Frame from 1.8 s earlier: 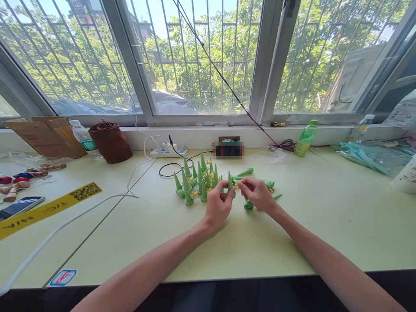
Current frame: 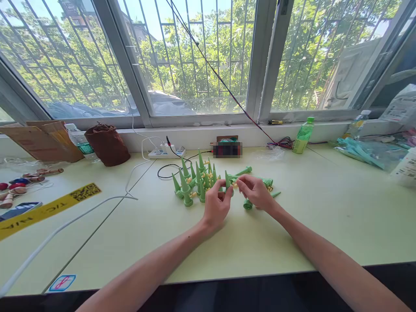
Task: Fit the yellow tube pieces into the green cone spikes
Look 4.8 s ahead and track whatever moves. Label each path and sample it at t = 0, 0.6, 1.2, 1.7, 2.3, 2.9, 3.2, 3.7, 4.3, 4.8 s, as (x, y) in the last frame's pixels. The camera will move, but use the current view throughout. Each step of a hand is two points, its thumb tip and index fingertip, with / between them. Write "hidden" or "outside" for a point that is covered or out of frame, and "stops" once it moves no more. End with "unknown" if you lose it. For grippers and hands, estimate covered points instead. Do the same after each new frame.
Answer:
green cone spike: (228, 182) (228, 183) (228, 183) (229, 186) (228, 188) (228, 187) (231, 191) (228, 187) (230, 189) (234, 194)
left hand: (234, 188)/(231, 188) (235, 189)/(232, 189) (235, 189)/(232, 189) (237, 190)/(233, 193) (238, 192)/(234, 194) (237, 192)/(234, 193) (238, 193)/(234, 197) (237, 190)/(233, 192) (238, 191)/(234, 196) (238, 195)/(240, 194)
right hand: (237, 181)/(238, 189) (236, 183)/(240, 191) (236, 183)/(237, 189) (236, 185)/(238, 190) (236, 183)/(241, 193) (235, 184)/(240, 192) (236, 183)/(247, 194) (236, 183)/(238, 191) (236, 183)/(246, 194) (236, 182)/(248, 194)

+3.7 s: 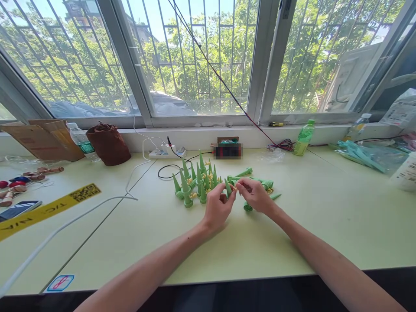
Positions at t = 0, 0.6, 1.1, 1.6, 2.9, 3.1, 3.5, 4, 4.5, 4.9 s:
green cone spike: (228, 188) (231, 191) (234, 196) (239, 199) (241, 203) (241, 202) (236, 197) (232, 194) (230, 195) (229, 192)
left hand: (238, 192)/(233, 194) (238, 193)/(234, 197) (238, 197)/(241, 195) (234, 197)/(243, 195) (234, 199)/(243, 195) (234, 198)/(242, 195) (239, 196)/(241, 194) (239, 197)/(234, 201) (233, 199)/(236, 198) (231, 196)/(236, 186)
right hand: (236, 184)/(238, 192) (236, 184)/(246, 195) (237, 184)/(248, 195) (237, 184)/(246, 196) (237, 184)/(249, 195) (237, 184)/(249, 195) (237, 183)/(249, 195) (238, 184)/(241, 195) (232, 192)/(236, 195) (233, 191)/(234, 193)

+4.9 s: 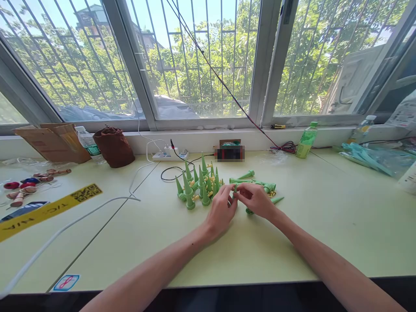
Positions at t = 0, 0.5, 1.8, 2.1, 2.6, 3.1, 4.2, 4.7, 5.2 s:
bunch of green cones with yellow pieces: (201, 183) (201, 183) (201, 183) (201, 183) (201, 183) (201, 183) (202, 184) (204, 186) (208, 187)
left hand: (233, 199)/(239, 188) (232, 194)/(235, 184) (237, 205)/(239, 210) (240, 206)/(241, 210) (245, 211)/(247, 215) (237, 203)/(242, 199) (193, 182)/(188, 174) (198, 181)/(197, 174) (205, 179)/(205, 173)
right hand: (235, 194)/(237, 195) (238, 188)/(236, 190) (243, 182)/(242, 186) (243, 183)/(241, 187) (243, 183)/(241, 188) (243, 183)/(241, 189) (242, 184)/(240, 190) (241, 184)/(241, 191) (238, 185)/(237, 191)

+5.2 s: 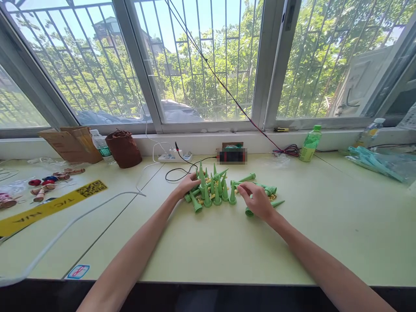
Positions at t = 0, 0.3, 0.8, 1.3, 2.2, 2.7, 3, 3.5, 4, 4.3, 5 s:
green cone spike: hidden hidden hidden hidden hidden hidden hidden hidden (248, 183) (251, 182) (256, 168)
left hand: (207, 181)/(207, 175) (210, 181)/(210, 175) (209, 181)/(212, 176) (202, 157)/(214, 170) (202, 158)/(213, 169) (206, 189)/(203, 201) (277, 231)/(258, 232) (261, 221)/(272, 224) (249, 222)/(258, 229) (248, 225)/(258, 234) (257, 216)/(265, 219)
right hand: (239, 187)/(238, 193) (238, 188)/(238, 194) (235, 193)/(238, 197) (235, 192)/(239, 198) (237, 190)/(241, 200) (242, 174)/(240, 178) (238, 171)/(227, 168) (242, 176)/(235, 173) (253, 179)/(248, 179) (258, 178)/(252, 179) (260, 171)/(256, 167)

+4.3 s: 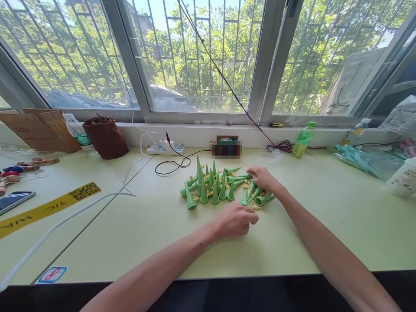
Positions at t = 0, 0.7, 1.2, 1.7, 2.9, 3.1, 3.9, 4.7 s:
green cone spike: (244, 177) (250, 163) (227, 179) (229, 193) (237, 204) stops
left hand: (241, 220)/(250, 228) (250, 211)/(258, 214) (233, 182)/(232, 185) (234, 199)/(224, 207) (238, 210)/(229, 215) stops
right hand: (252, 173)/(245, 174) (254, 166)/(250, 162) (236, 189)/(235, 180) (255, 172)/(252, 172) (255, 183)/(255, 185) (255, 187)/(254, 186) (252, 184)/(253, 188) (252, 189)/(252, 190)

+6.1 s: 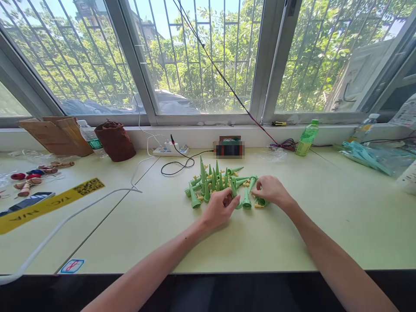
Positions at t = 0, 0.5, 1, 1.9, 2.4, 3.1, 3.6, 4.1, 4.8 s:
green cone spike: (234, 192) (232, 193) (234, 196) (235, 202) (234, 197) (234, 192) (231, 192) (230, 197) (227, 198)
yellow tube piece: hidden hidden (249, 178) (237, 193) (243, 191) (241, 191) (241, 190) (237, 198) (233, 201)
left hand: (240, 197)/(229, 205) (235, 190)/(226, 201) (232, 186)/(229, 200) (233, 198)/(231, 202) (236, 203)/(232, 207) (236, 195)/(234, 197) (238, 193)/(228, 200) (238, 194)/(224, 200) (234, 190)/(221, 203)
right hand: (255, 190)/(259, 192) (257, 185)/(259, 190) (249, 172)/(252, 182) (244, 197)/(238, 194) (248, 196)/(243, 193) (246, 193)/(243, 194) (245, 193)/(243, 196) (241, 200)/(240, 203) (239, 204)/(237, 206)

